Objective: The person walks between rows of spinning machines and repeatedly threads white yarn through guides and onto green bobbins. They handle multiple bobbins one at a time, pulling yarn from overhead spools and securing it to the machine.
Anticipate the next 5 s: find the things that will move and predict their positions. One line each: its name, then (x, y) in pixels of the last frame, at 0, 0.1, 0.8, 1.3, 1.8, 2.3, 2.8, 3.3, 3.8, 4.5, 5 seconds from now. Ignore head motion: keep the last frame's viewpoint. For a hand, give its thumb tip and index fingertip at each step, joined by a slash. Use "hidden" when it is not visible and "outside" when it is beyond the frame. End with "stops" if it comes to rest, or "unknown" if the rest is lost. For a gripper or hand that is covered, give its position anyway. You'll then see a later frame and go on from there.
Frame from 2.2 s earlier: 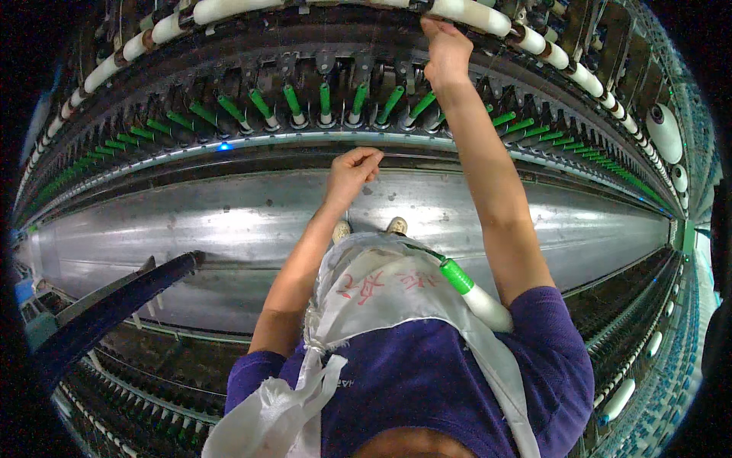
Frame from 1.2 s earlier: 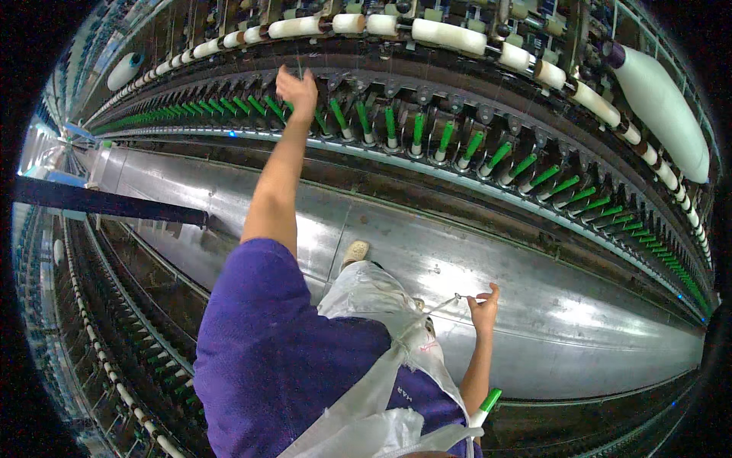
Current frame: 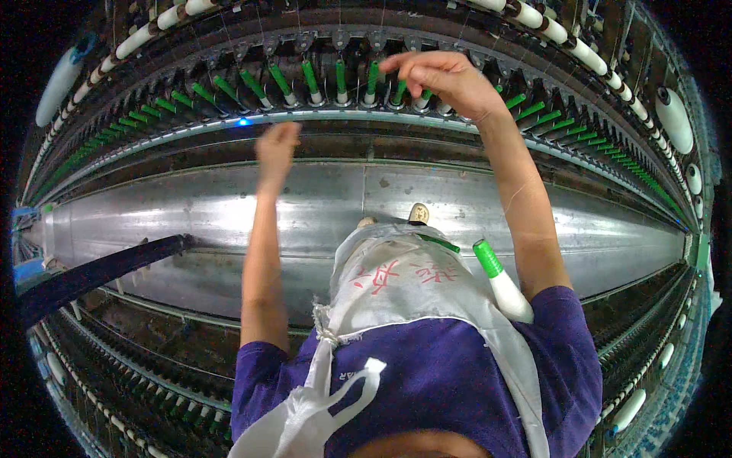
green bobbin wound with white yarn: (501, 282) (500, 280) (482, 271) (497, 288) (568, 330) (631, 318) (655, 301) (668, 271) (672, 241) (657, 250) (673, 248)
thin white yarn strand: (511, 200) (513, 194) (488, 154) (587, 219) (623, 252) (640, 270) (656, 253) (662, 226) hidden hidden (688, 256)
left hand: (295, 128)/(296, 127) (338, 140)/(339, 139) (368, 191)/(367, 189) (440, 200)/(450, 174) (600, 266)/(598, 266) (635, 259)/(632, 260) (651, 242)/(648, 242) (655, 220)/(653, 220) (655, 215)/(653, 216) (660, 214)/(659, 213) (698, 261)/(700, 261)
right hand: (415, 72)/(403, 77) (425, 47)/(410, 50) (431, 4)/(427, 4) (471, 151)/(473, 139) (595, 255)/(603, 243) (646, 281)/(644, 278) (664, 261)/(662, 260) (669, 230)/(668, 229) (678, 182)/(679, 181) (652, 217)/(651, 215) (666, 234)/(665, 234)

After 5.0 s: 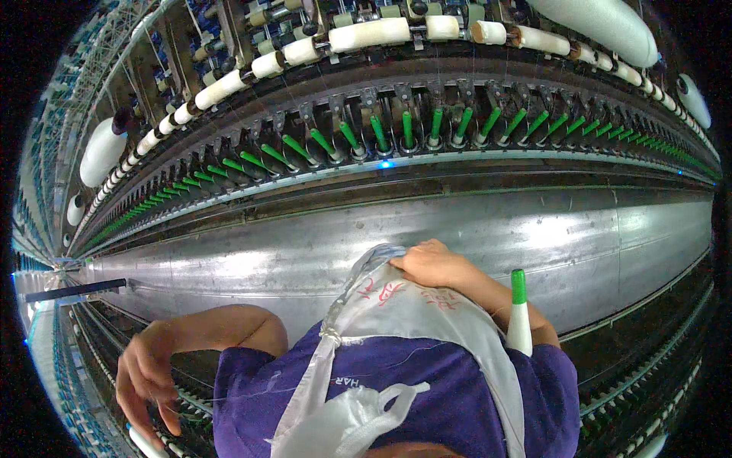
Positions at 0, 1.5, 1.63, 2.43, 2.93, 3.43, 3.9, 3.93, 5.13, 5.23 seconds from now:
green bobbin wound with white yarn: (519, 314) (462, 289) (459, 290) (459, 292) (503, 284) (546, 283) (570, 287) (571, 288) (528, 283) (532, 289)
thin white yarn strand: (246, 395) hidden hidden hidden hidden hidden hidden hidden (403, 201) (411, 196)
left hand: (165, 424)/(149, 427) (377, 74)/(374, 63) (382, 75)/(373, 61) (377, 83)/(385, 84) (390, 137)/(399, 135) (387, 105)/(383, 95) (422, 94)/(418, 101) (434, 112)/(430, 119) (382, 222)/(385, 221) (381, 218)/(383, 217)
right hand: (407, 271)/(407, 270) (387, 77)/(387, 67) (393, 69)/(388, 68) (384, 67)/(379, 67) (420, 140)/(415, 147) (426, 263)/(425, 263) (463, 258)/(460, 257) (464, 259)/(460, 258) (424, 169)/(416, 172) (444, 164)/(437, 169)

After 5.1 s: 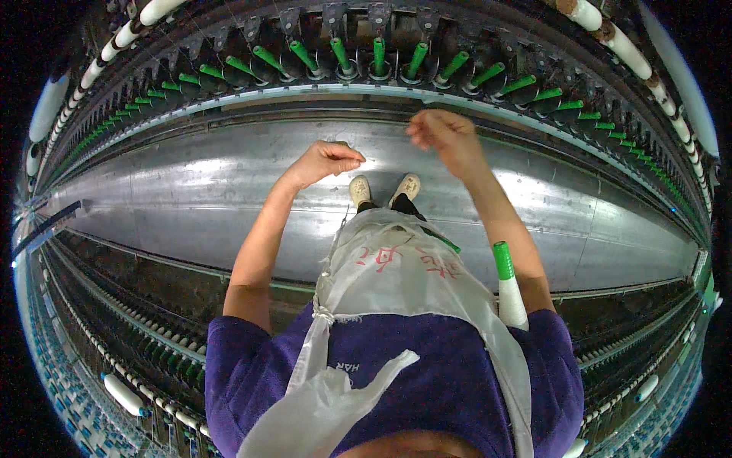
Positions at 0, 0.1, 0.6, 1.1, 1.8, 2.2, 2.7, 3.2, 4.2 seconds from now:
green bobbin wound with white yarn: (509, 286) (509, 286) (512, 287) (513, 278) (521, 260) (523, 263) (490, 273) (466, 279) (426, 292)
thin white yarn strand: (389, 147) (399, 140) (437, 108) (425, 104) (428, 81) (430, 82) (384, 62) (346, 50) hidden
left hand: (358, 164)/(362, 161) (358, 156)/(360, 155) (376, 103)/(375, 99) (365, 93)/(363, 90) (395, 60)/(395, 53) (378, 75)/(375, 67) (396, 98)/(375, 74) (306, 69)/(307, 65) (346, 126)/(350, 125)
right hand: (425, 117)/(414, 117) (449, 113)/(439, 116) (505, 116)/(496, 114) (498, 111)/(490, 108) (457, 102)/(449, 95) (476, 95)/(469, 85) (375, 48)/(371, 39) (385, 74)/(385, 63) outside

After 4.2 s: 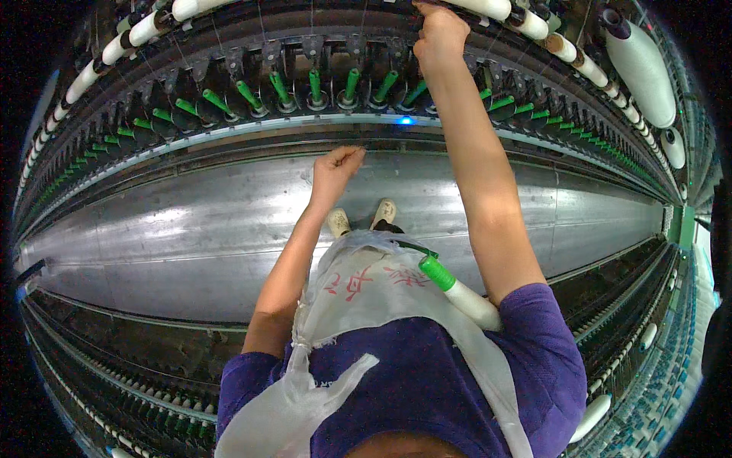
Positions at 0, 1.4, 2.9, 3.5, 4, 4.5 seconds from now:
green bobbin wound with white yarn: (459, 294) (540, 269) (561, 244) (561, 260) (539, 264) (522, 272)
thin white yarn strand: hidden (454, 132) (447, 114) (461, 123) (428, 93) (385, 59)
left hand: (361, 154)/(362, 153) (403, 117)/(405, 111) (412, 109)/(410, 106) (404, 122)/(387, 103) (430, 135)/(421, 124) (343, 42)/(340, 38)
right hand: (418, 8)/(413, 4) (500, 140)/(495, 138) (490, 129)/(484, 124) (485, 140)/(481, 132) (476, 93)/(471, 88) (422, 91)/(417, 81)

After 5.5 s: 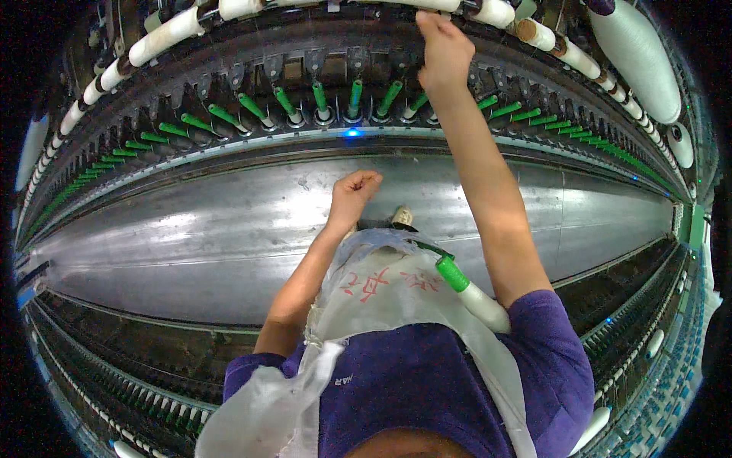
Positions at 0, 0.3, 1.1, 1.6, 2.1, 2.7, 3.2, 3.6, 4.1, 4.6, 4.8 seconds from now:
green bobbin wound with white yarn: (471, 295) (524, 296) (590, 309) (624, 288) (648, 256) (658, 230) (656, 230) (656, 229) (667, 220) stops
thin white yarn strand: hidden hidden hidden (638, 237) (639, 192) (638, 178) (637, 175) (635, 171) (647, 180) (653, 179) hidden
left hand: (377, 179)/(379, 177) (409, 162)/(411, 163) (589, 158)/(588, 158) (629, 216)/(627, 216) (625, 177)/(625, 177) (625, 173)/(625, 169) (627, 173)/(626, 170) (625, 162)/(623, 163) (639, 179)/(638, 175) (628, 170)/(625, 159) (629, 169)/(626, 158)
right hand: (428, 19)/(422, 17) (433, 205)/(428, 176) (612, 244)/(608, 241) (646, 258)/(645, 255) (651, 206)/(649, 204) (648, 182)/(647, 181) (647, 179)/(646, 178) (647, 175)/(645, 173) (655, 185)/(654, 183) stops

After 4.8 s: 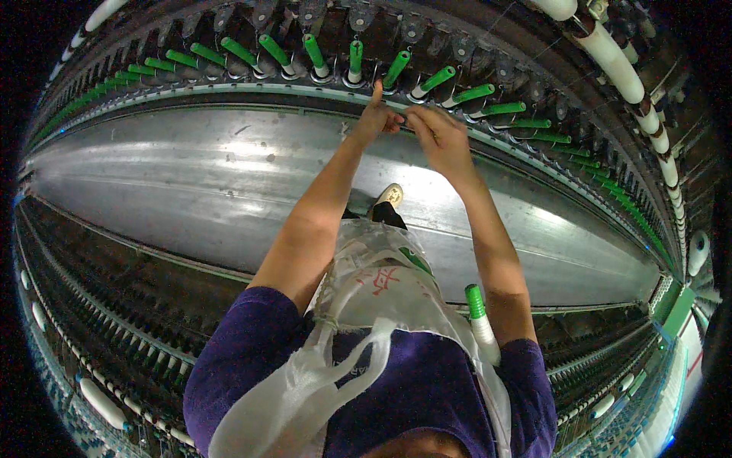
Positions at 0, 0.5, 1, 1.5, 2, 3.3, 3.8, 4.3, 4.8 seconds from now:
green bobbin wound with white yarn: (480, 324) (461, 314) (447, 330) (436, 329) (479, 321) (610, 341) (636, 322) (645, 297) (643, 291)
thin white yarn strand: hidden hidden hidden hidden hidden (628, 293) (645, 265) (647, 246) (650, 241)
left hand: (393, 107)/(383, 78) (378, 111)/(381, 107) (361, 133)/(363, 135) (361, 147)/(363, 149) (465, 165)/(464, 168) (624, 278)/(623, 277) (638, 249)/(637, 248) (638, 234)/(639, 232) (642, 234)/(644, 232)
right hand: (410, 115)/(406, 106) (380, 148)/(383, 149) outside outside (483, 218)/(492, 189) (632, 307)/(631, 305) (651, 280)/(650, 278) (655, 255)/(654, 253) (655, 249)/(654, 248)

